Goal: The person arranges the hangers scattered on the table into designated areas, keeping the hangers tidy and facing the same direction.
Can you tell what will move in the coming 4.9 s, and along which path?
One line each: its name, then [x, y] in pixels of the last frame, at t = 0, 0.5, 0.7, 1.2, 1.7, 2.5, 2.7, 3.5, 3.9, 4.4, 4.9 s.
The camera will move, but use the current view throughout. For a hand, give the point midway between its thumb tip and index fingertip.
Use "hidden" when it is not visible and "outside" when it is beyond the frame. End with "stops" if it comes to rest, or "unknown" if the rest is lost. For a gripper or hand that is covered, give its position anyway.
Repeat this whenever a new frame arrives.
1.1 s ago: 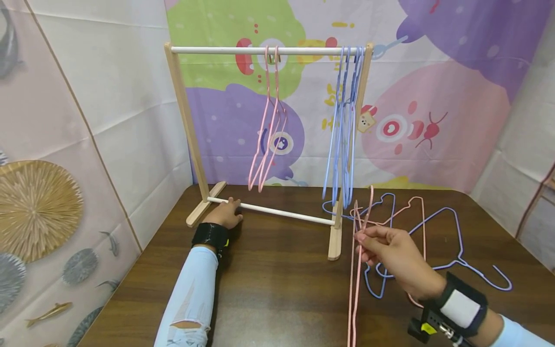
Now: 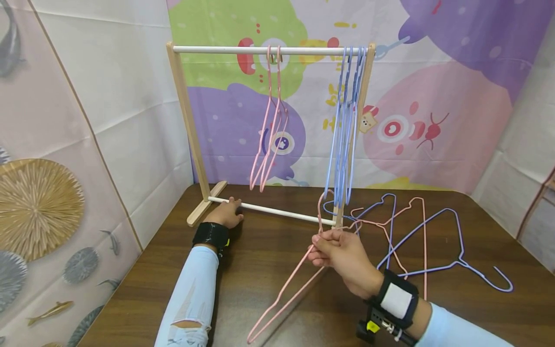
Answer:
pink wire hanger: [304, 271] [281, 266] [274, 266] [279, 238] [284, 205] [296, 132] [300, 132] [286, 135] stops
right hand: [308, 237] [287, 227] [280, 224] [274, 201] [284, 160] [285, 102] [284, 100] [266, 123] [297, 132] [361, 118] [372, 175]

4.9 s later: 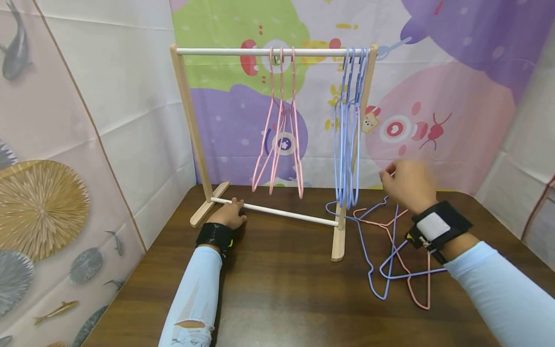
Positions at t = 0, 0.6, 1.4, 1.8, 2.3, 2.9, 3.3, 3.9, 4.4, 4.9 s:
blue wire hanger: [380, 239] [379, 242] [383, 236] [385, 234] [376, 236] [327, 259] [303, 261] [281, 266] [274, 261] [285, 264]
right hand: [375, 174] [358, 218] [367, 225] [375, 221] [366, 220] [324, 240] [302, 243] [278, 242] [272, 240] [279, 253]

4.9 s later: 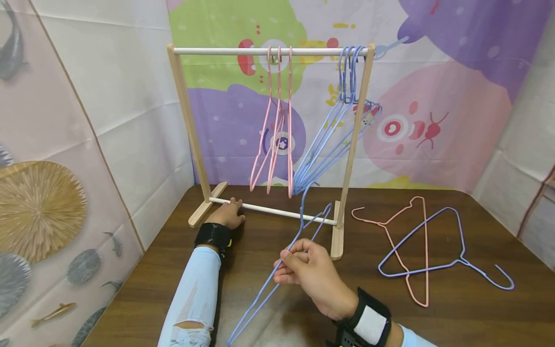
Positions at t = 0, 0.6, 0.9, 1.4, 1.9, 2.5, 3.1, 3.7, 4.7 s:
blue wire hanger: [284, 263] [283, 265] [284, 250] [295, 235] [298, 242] [307, 196] [320, 141] [330, 138] [330, 137]
right hand: [278, 252] [277, 256] [280, 239] [289, 212] [292, 215] [303, 166] [315, 118] [322, 124] [375, 170]

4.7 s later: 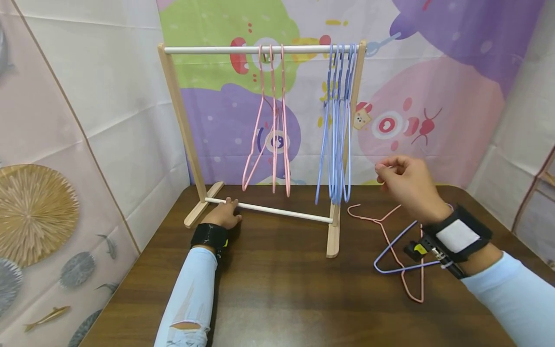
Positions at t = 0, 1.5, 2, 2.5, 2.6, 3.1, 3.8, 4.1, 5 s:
blue wire hanger: [408, 250] hidden [423, 225] [404, 221] [410, 231] [393, 233] [384, 243] [379, 245] [340, 248]

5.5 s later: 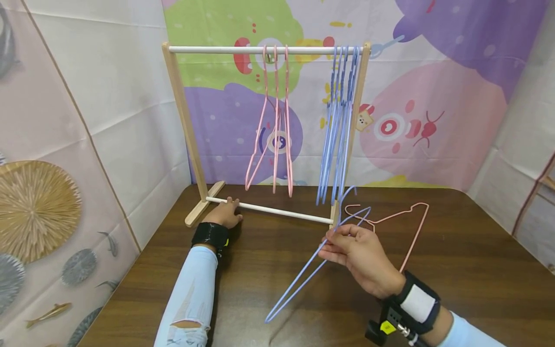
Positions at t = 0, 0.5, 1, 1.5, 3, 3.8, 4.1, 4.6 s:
blue wire hanger: [322, 255] [304, 263] [294, 268] [283, 268] [302, 248] [322, 195] [332, 164] [322, 128]
right hand: [322, 233] [304, 241] [293, 241] [281, 240] [295, 218] [315, 157] [322, 129] [314, 98]

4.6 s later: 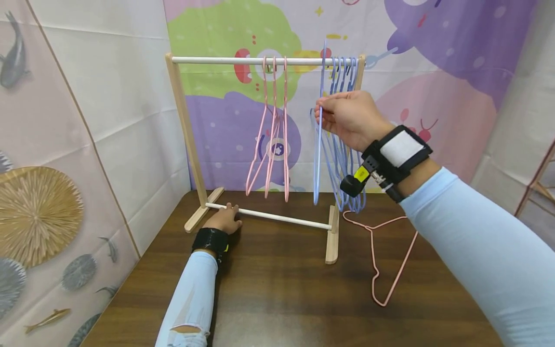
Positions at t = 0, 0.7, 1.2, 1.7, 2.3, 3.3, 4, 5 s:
blue wire hanger: [319, 135] [318, 121] [326, 141] [329, 144] stops
pink wire hanger: [393, 248] [393, 248] [393, 248] [393, 248] [393, 248] [393, 248] [395, 243] [379, 247]
right hand: [311, 107] [312, 97] [314, 114] [326, 129] [374, 131] [379, 206] [369, 243] [355, 235]

